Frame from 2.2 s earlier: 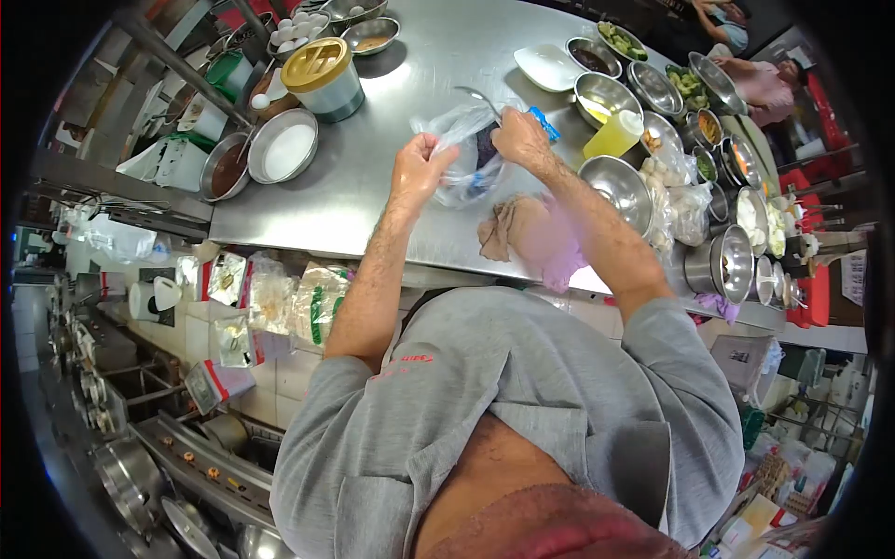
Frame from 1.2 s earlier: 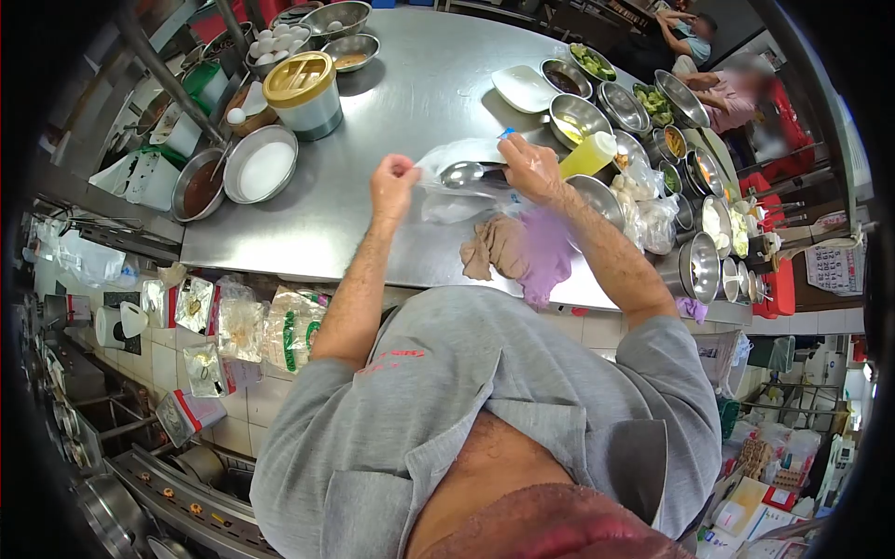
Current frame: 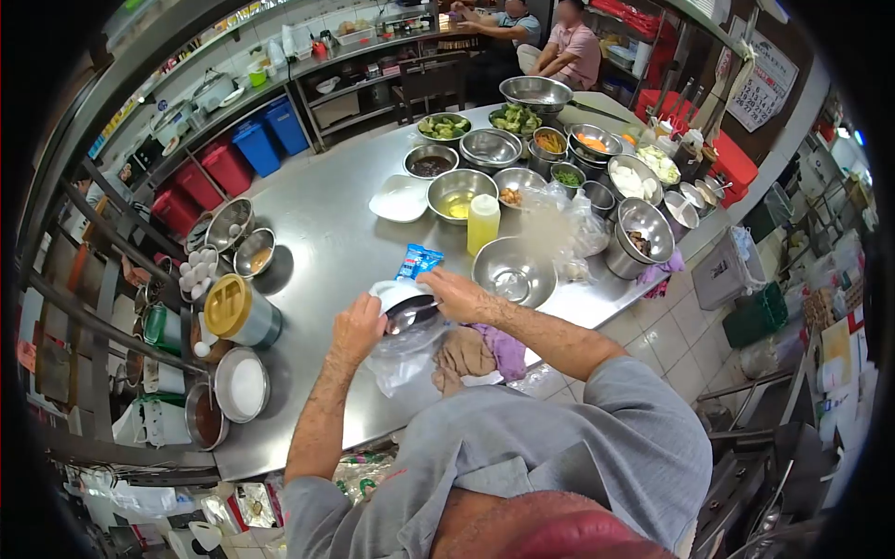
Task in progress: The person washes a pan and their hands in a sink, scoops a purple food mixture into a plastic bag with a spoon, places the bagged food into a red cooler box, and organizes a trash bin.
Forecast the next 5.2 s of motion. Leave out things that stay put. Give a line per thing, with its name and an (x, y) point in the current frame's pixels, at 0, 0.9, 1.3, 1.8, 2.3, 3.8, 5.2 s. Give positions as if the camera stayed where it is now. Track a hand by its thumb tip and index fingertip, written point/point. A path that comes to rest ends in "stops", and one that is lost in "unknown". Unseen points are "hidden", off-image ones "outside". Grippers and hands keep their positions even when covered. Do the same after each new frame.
metal spoon: (414, 313) (402, 299) (407, 305) (419, 313) hidden hidden hidden
white bowl of purple mixture: (406, 306) (393, 292) (396, 294) (400, 298) (398, 298) (409, 300) (405, 301)
right hand: (441, 302)/(420, 283) (429, 308)/(412, 295) (438, 317)/(430, 305) (439, 320)/(438, 315) (438, 321)/(437, 319) (444, 325)/(443, 323) (446, 324)/(441, 325)

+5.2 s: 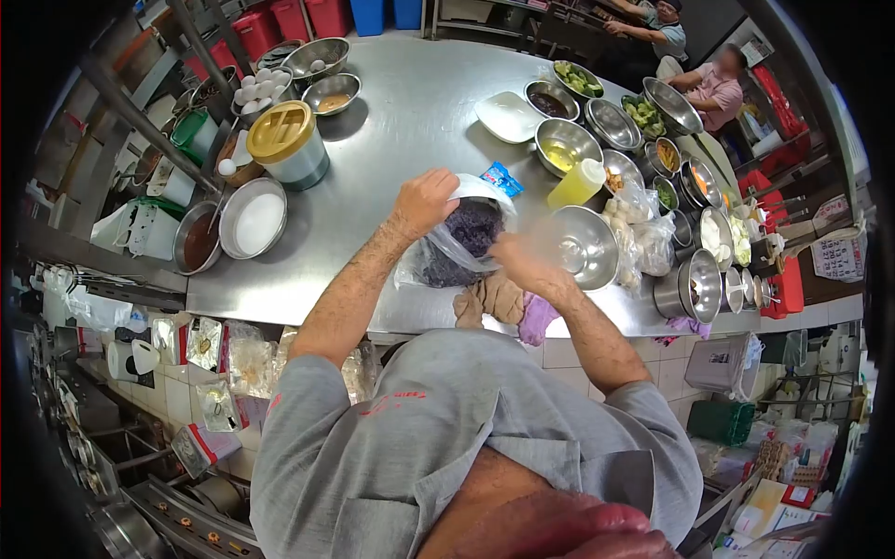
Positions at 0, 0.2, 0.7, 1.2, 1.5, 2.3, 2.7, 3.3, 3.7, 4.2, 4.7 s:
white bowl of purple mixture: (474, 214) (474, 212) (472, 208) (470, 209) (459, 210) (461, 209) (461, 208) (466, 187) (466, 186) (471, 189) (482, 186)
left hand: (453, 202)/(451, 189) (452, 201)/(450, 187) (453, 204)/(451, 190) (450, 209)/(448, 191) (432, 221)/(429, 196) (422, 201)/(440, 192) (423, 190)/(443, 177) (423, 208)/(433, 168) (428, 204)/(428, 164) (453, 181)/(455, 166) (452, 177)/(448, 166)
right hand: (506, 258)/(500, 256) (496, 263)/(493, 259) (502, 206)/(500, 193) (498, 203)/(493, 192) (491, 201)/(483, 192) (487, 210)/(489, 211) (494, 205)/(497, 207) (514, 184)/(514, 180) (513, 183)/(513, 182) (490, 171)/(487, 171) (507, 217)/(506, 207)

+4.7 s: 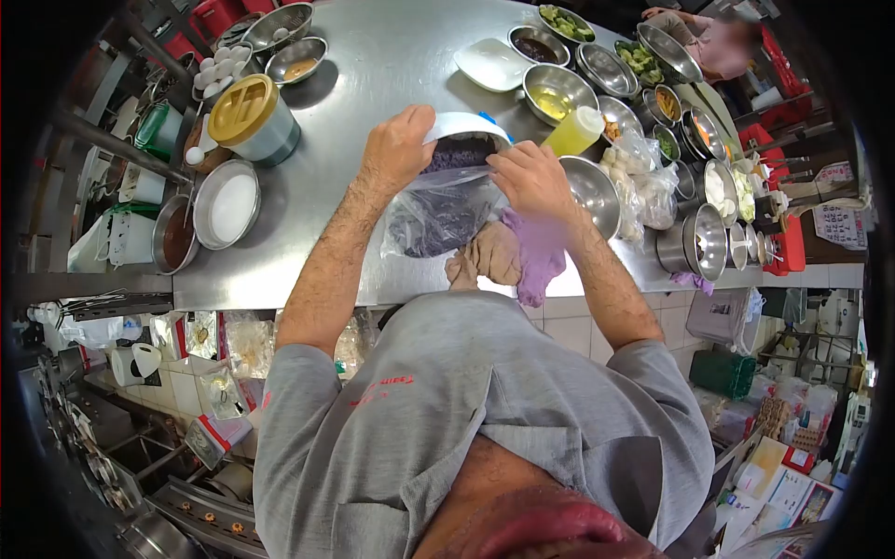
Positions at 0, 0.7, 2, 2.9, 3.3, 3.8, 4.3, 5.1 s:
metal spoon: hidden (486, 182) (502, 161) (477, 175) (475, 170) (470, 175) (464, 180) (467, 152)
white bowl of purple mixture: (466, 143) (473, 155) (455, 140) (450, 140) (453, 132) (439, 134) (425, 131) (424, 121)
left hand: (431, 135)/(425, 123) (437, 150)/(438, 143) (415, 126)/(407, 124) (407, 126)/(397, 125) (411, 119)/(397, 119) (396, 116)/(383, 114) (379, 118)/(366, 119) (376, 105)/(362, 114)
right hand: (497, 174)/(496, 164) (498, 196)/(501, 196) (539, 183)/(534, 178) (517, 206)/(508, 195) (519, 205)/(508, 195) (545, 184)/(532, 169) (506, 201)/(498, 193) (514, 185)/(501, 172)

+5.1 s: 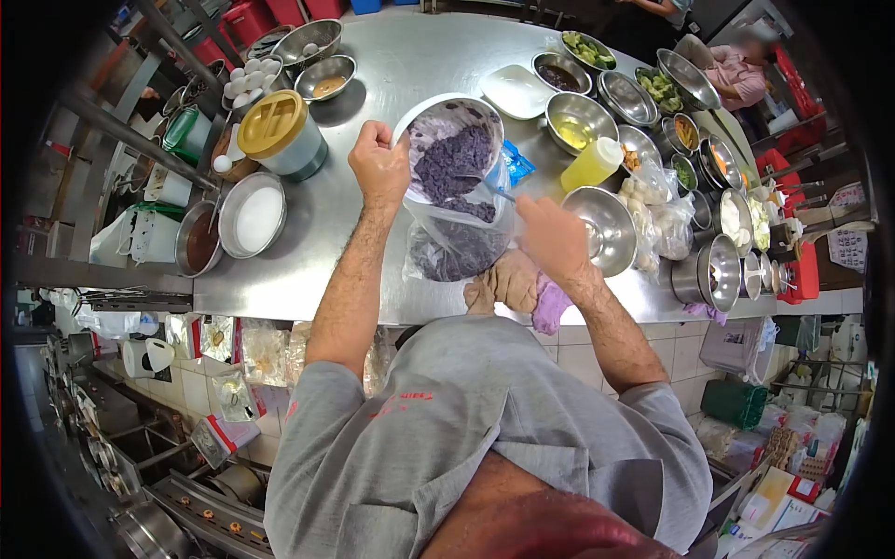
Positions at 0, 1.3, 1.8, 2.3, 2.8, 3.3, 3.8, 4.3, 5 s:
clear plastic bag: (456, 243) (456, 224) (458, 218) (455, 221) (454, 229) (454, 228) (466, 213) (453, 189) (447, 217)
metal spoon: (489, 184) (492, 215) (508, 205) (502, 176) (501, 179) (425, 126) (434, 128) stops
white bowl of purple mixture: (449, 150) (395, 102) (392, 133) stops
left hand: (404, 132)/(389, 140) (365, 126)/(357, 122) (374, 155)/(368, 154) (416, 174)/(401, 166) (421, 184)/(423, 187) (417, 208)/(419, 212) (411, 157)/(416, 160) (413, 134)/(411, 133) (474, 183)/(462, 155)
right hand: (533, 217)/(521, 204) (503, 225)/(509, 208) (498, 208)/(510, 184) (511, 169)/(512, 169) (519, 159)/(516, 167) (430, 120)/(437, 126) (524, 167)/(523, 152) (499, 159)/(499, 123) (434, 169)/(421, 145)

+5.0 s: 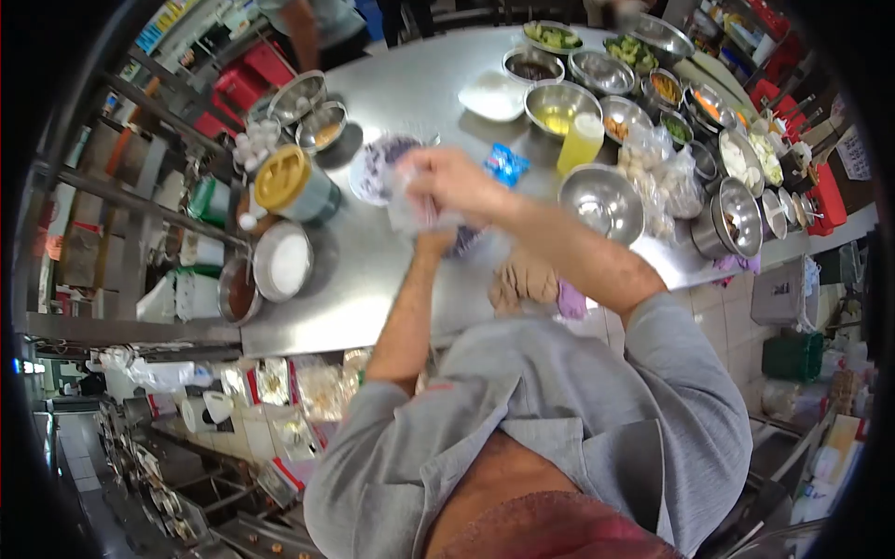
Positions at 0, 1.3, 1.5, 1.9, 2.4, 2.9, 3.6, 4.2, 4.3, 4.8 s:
clear plastic bag: (441, 224) (475, 196) (475, 177) (465, 188) (475, 267) (481, 225) (471, 236) (491, 237) stops
left hand: (460, 188)/(446, 167) (427, 137)/(435, 178) (444, 124)/(441, 161) (476, 166)/(471, 176) (490, 234)/(476, 231) (506, 254)/(503, 245) (466, 225)/(466, 214) (484, 217)/(480, 207) (491, 219)/(488, 212) (486, 203)/(485, 195)
right hand: (413, 184)/(399, 167) (506, 181)/(450, 200) (544, 147)/(486, 146) (503, 204)/(470, 226) (480, 202)/(472, 211) (490, 209)/(500, 216) (480, 227)/(481, 221) (495, 222)/(486, 209) (496, 223)/(485, 210) (502, 207)/(500, 193)

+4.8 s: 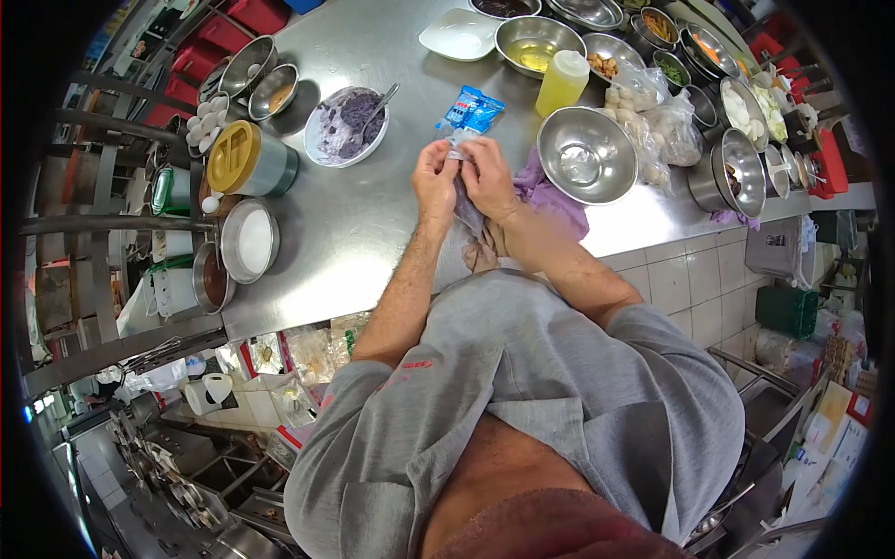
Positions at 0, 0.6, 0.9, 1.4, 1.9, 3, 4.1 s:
clear plastic bag: (464, 193) (466, 202) (464, 194) (465, 194) (460, 213) (513, 190) (845, 252)
left hand: (454, 155)/(452, 146) (452, 158)/(442, 143) (451, 167)/(443, 145) (454, 164)/(446, 141) (454, 173)/(457, 161) (510, 166)/(488, 166) (849, 241)/(847, 236)
right hand: (471, 160)/(468, 144) (467, 162)/(461, 147) (463, 154)/(462, 148) (466, 156)/(461, 153) (456, 170)/(463, 168) (683, 299)/(683, 287) (720, 384)/(719, 384)

